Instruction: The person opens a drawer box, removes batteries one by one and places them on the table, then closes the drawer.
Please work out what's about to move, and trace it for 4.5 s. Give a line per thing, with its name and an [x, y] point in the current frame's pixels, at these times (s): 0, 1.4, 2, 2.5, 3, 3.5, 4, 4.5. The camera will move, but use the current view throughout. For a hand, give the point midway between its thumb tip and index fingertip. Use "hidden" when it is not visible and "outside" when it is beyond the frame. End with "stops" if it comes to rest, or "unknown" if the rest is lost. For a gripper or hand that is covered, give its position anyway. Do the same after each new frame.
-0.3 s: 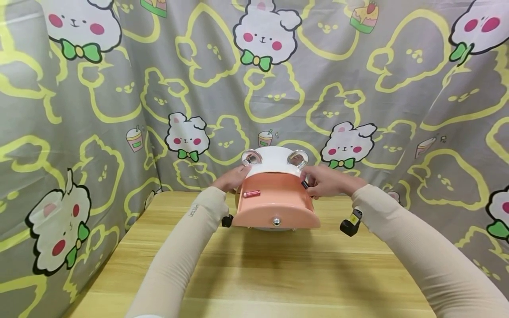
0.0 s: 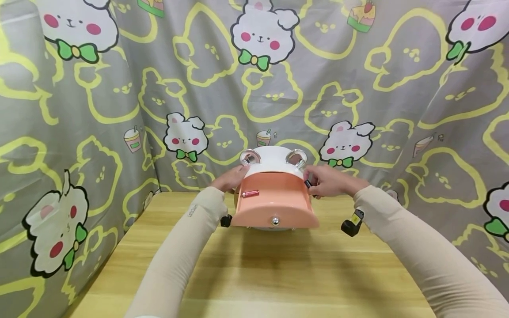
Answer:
black battery: [308, 185] [327, 203] [330, 211] [333, 219] [334, 228] [333, 233] [334, 236] [335, 238]
right hand: [309, 188] [327, 203] [330, 210] [332, 219] [333, 227] [334, 233] [336, 234] [336, 237]

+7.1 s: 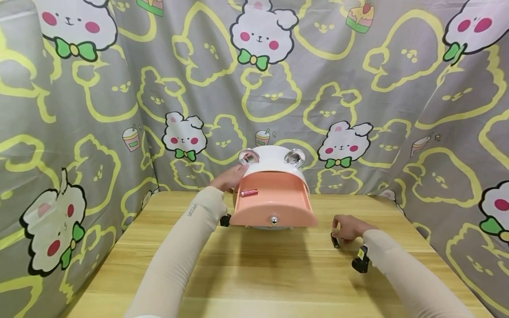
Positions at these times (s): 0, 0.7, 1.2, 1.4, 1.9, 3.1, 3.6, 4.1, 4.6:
right hand: [336, 235] [334, 221] [330, 207] [328, 201] [319, 191] [301, 183] [295, 183] [288, 184] [281, 187]

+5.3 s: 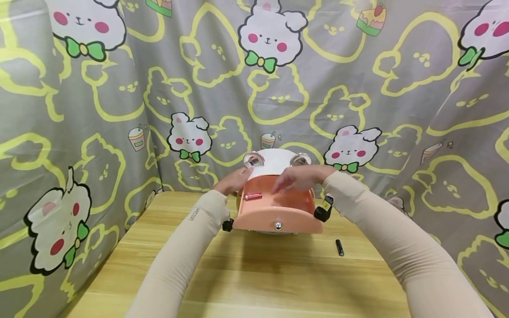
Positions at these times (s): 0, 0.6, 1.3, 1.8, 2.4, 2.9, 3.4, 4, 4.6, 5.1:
red battery: [253, 196] [253, 196] [253, 196] [253, 196] [257, 198] [269, 198] [274, 196] [278, 191] [282, 188] [287, 184]
right hand: [279, 195] [273, 194] [274, 197] [265, 204] [270, 205] [277, 206] [275, 204] [277, 201] [281, 194] [286, 189]

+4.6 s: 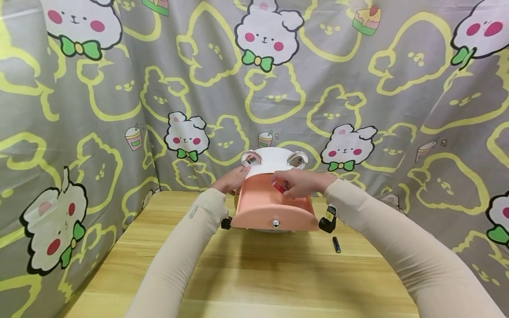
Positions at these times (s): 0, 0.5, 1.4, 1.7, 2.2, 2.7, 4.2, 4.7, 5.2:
red battery: [279, 186] [285, 182] [301, 184] [308, 185] [315, 189] [322, 196] [340, 220] [344, 229] [347, 238]
right hand: [279, 192] [283, 187] [300, 188] [306, 188] [313, 193] [320, 199] [339, 225] [344, 234] [346, 242]

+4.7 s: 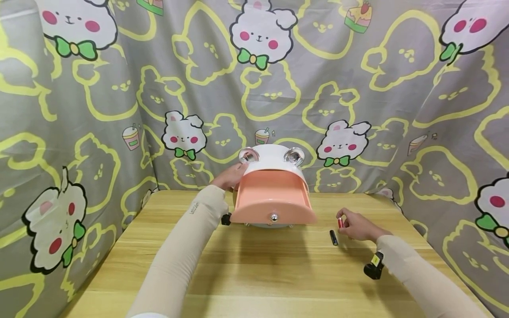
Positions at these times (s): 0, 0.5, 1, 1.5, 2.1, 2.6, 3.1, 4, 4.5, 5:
red battery: [340, 223] [343, 231] [343, 234] [342, 237] [343, 239] [344, 240] [343, 241] [343, 241] [343, 241] [345, 245]
right hand: [340, 227] [342, 235] [341, 239] [341, 242] [341, 245] [341, 246] [340, 246] [340, 246] [340, 244] [341, 234]

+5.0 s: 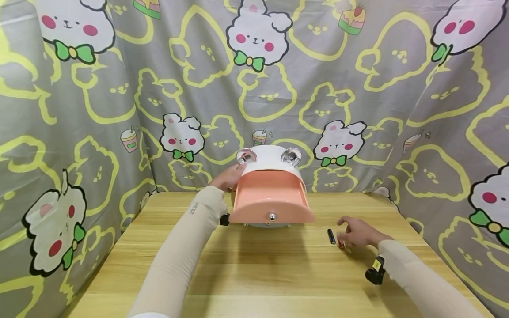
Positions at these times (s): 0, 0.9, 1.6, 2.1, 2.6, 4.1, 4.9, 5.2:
right hand: [339, 233] [332, 223] [327, 218] [317, 218] [301, 220] [272, 224] [269, 220] [269, 218]

